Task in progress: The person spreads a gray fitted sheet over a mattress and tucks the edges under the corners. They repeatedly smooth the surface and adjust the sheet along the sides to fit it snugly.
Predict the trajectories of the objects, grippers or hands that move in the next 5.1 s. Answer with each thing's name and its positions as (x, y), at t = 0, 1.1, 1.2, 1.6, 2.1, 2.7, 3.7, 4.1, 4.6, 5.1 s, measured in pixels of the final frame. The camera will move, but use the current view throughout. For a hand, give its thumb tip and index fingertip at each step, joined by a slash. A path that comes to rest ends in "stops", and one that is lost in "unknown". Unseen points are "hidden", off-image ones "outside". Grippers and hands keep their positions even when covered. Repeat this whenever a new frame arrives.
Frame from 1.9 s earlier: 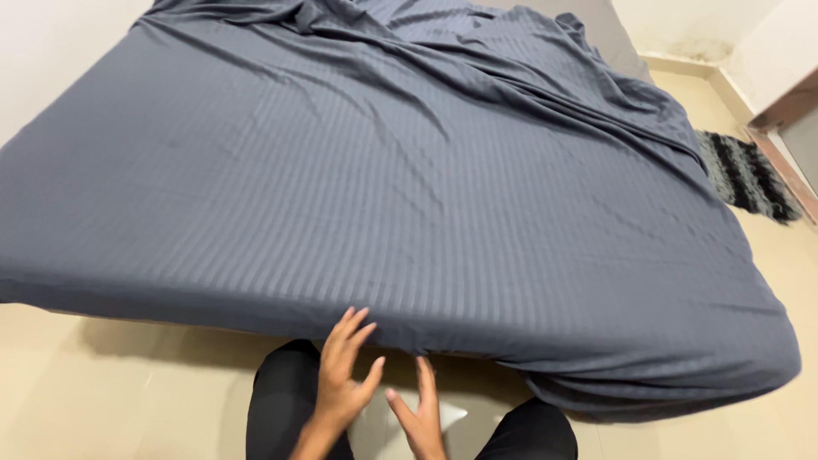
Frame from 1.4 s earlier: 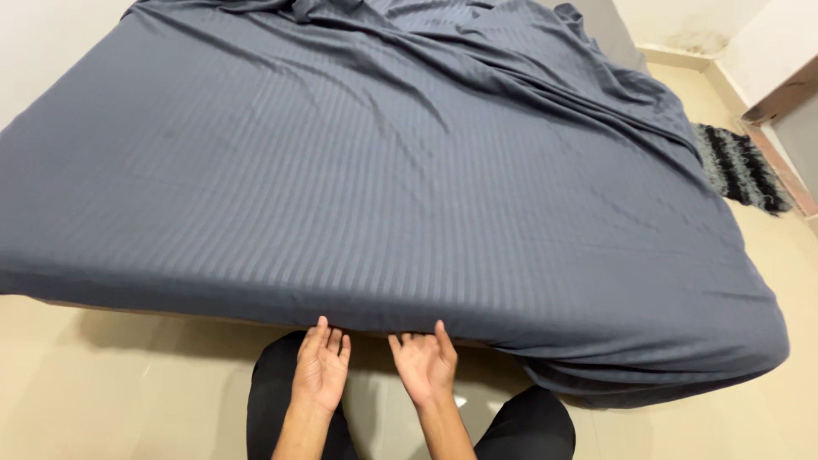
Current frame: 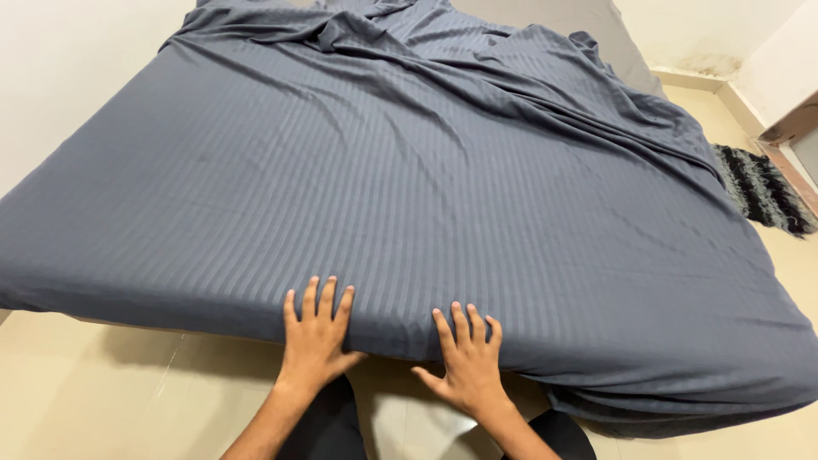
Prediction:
blue-gray striped fitted sheet: (403, 198) (427, 196) (428, 196) (433, 194) (437, 191) (429, 185) (385, 204) (382, 201) (385, 202) (386, 196)
left hand: (362, 354)/(351, 287) (527, 295)/(498, 243) (568, 319)/(546, 262) (463, 303)/(458, 267) (402, 290)/(390, 249) (405, 289)/(391, 247) (253, 281)/(234, 259) (217, 313)/(199, 299) (215, 330)/(197, 320) (176, 299)/(176, 304)
right hand: (419, 367)/(438, 313) (624, 313)/(645, 293) (627, 316)/(647, 294) (633, 315)/(651, 292) (762, 315)/(798, 324) (801, 335)/outside (382, 311)/(381, 273) (379, 321)/(381, 297) stops

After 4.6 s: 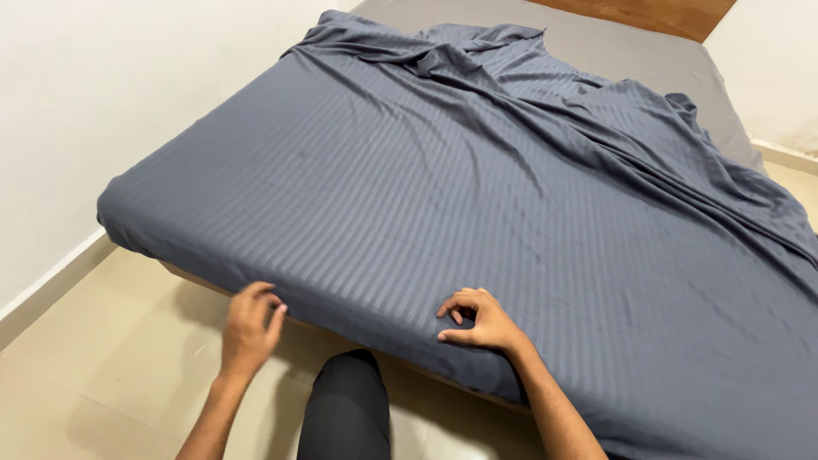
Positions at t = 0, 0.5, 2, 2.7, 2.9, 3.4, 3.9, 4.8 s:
blue-gray striped fitted sheet: (467, 224) (465, 218) (470, 212) (495, 233) (498, 233) (527, 238) (570, 238) (607, 238)
left hand: (283, 307)/(272, 293) (254, 271)/(250, 276) (208, 209)/(139, 189) (425, 279)/(415, 243) (423, 279)/(413, 243) (488, 306)/(459, 257) outside/(759, 396) outside/(799, 414)
right hand: (440, 337)/(442, 318) (437, 333)/(442, 312) (431, 328)/(432, 290) (493, 333)/(509, 299) (614, 374)/(639, 345) (794, 456)/outside (791, 459)/outside outside

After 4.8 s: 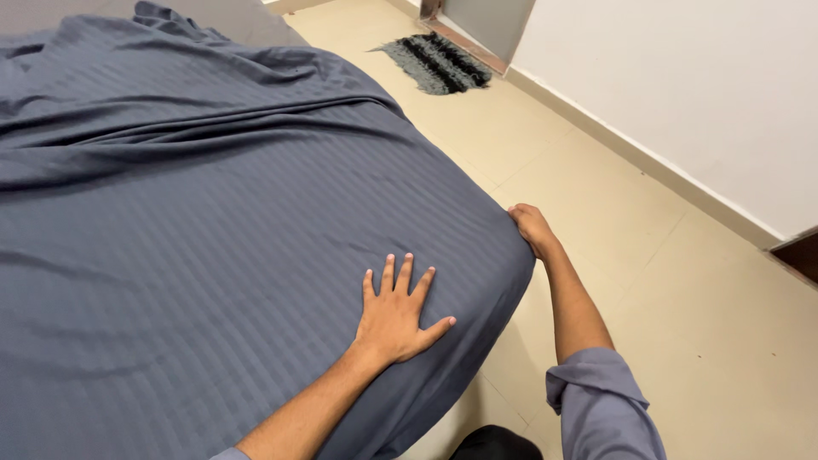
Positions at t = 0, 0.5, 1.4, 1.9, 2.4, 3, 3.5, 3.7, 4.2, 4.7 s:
blue-gray striped fitted sheet: (204, 243) (218, 271) (153, 329) (139, 362) (128, 350) (158, 327) (165, 330) (159, 321) (172, 331) (181, 336)
left hand: (450, 320)/(426, 267) (450, 311)/(429, 265) (444, 320)/(422, 273) (438, 342)/(421, 310) (396, 393)/(414, 361) (405, 383)/(417, 362) (408, 380)/(420, 361) (407, 379)/(420, 357) (403, 380)/(413, 360) (410, 380)/(416, 366)
right hand: (508, 211)/(505, 221) (510, 306)/(482, 312) (431, 371)/(426, 354) (468, 335)/(450, 325) (446, 342)/(477, 319) (521, 308)/(494, 301) (514, 298)/(497, 288) (511, 298)/(503, 290) (558, 254)/(544, 241) (526, 287)/(535, 275)

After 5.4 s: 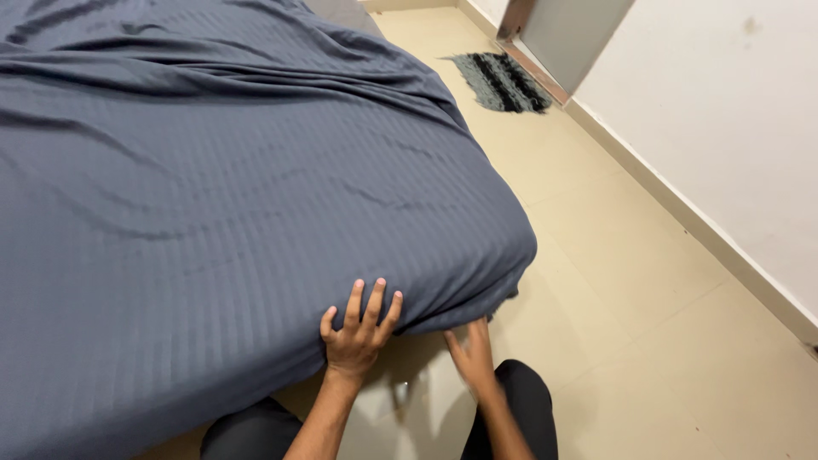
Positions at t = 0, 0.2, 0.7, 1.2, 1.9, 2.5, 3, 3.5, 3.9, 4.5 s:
blue-gray striped fitted sheet: (204, 204) (204, 210) (191, 209) (187, 208) (148, 232) (144, 227) (123, 227) (118, 235) (131, 222) (174, 215)
left hand: (386, 305)/(394, 290) (383, 303)/(394, 288) (386, 305)/(393, 293) (357, 340)/(393, 297) (256, 351)/(286, 325) (273, 360)/(286, 330) (281, 402)/(226, 398) (201, 385)/(221, 357) (214, 394)/(211, 403) (206, 389)/(222, 417)
right hand: (446, 328)/(459, 301) (424, 361)/(448, 320) (409, 344)/(436, 296) (420, 319)/(432, 290) (379, 339)/(395, 315) (319, 416)/(343, 351) (345, 390)/(350, 351) (355, 325)/(330, 306) (429, 339)/(408, 327) (424, 313)/(423, 311)

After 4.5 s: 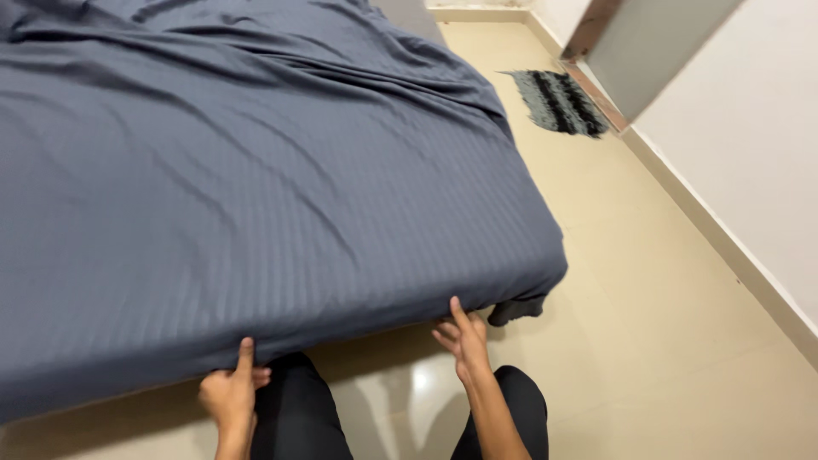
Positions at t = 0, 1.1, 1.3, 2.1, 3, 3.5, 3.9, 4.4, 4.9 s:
blue-gray striped fitted sheet: (243, 179) (308, 164) (317, 161) (318, 152) (270, 159) (263, 169) (249, 170) (233, 177) (207, 193)
left hand: (249, 340)/(259, 368) (438, 245)/(426, 205) (436, 243)/(422, 206) (432, 242)/(418, 203) (433, 244)/(419, 204) (431, 242)/(415, 202) (431, 236)/(414, 200) (432, 234)/(414, 198) (202, 290)/(161, 258)
right hand: (455, 302)/(454, 303) (550, 263)/(558, 256) (525, 283)/(531, 280) (551, 260)/(522, 248) (520, 203)/(537, 203) (533, 177)/(536, 185) (512, 161)/(516, 169) (444, 226)/(445, 200) (470, 217)/(494, 190)

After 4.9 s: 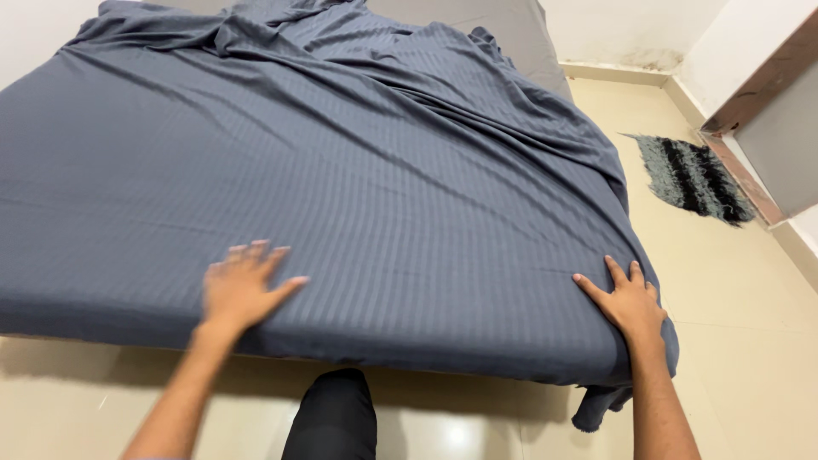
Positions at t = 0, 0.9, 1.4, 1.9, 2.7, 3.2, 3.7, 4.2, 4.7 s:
blue-gray striped fitted sheet: (332, 198) (322, 197) (363, 188) (429, 199) (453, 190) (507, 184) (534, 189) (544, 181) (545, 184)
left hand: (305, 284)/(281, 245) (329, 318)/(344, 302) (375, 343)/(354, 291) (527, 331)/(519, 266) (561, 330)/(556, 267) (662, 341)/(671, 330) (660, 351)/(664, 336) (668, 335)/(661, 324) (660, 332)/(662, 327)
right hand: (575, 282)/(610, 259) (427, 333)/(402, 317) (484, 340)/(509, 302) (632, 379)/(640, 381) (639, 369)/(661, 335) (622, 365)/(634, 345) (616, 371)/(623, 358) (662, 342)/(620, 314) (694, 361)/(639, 326)

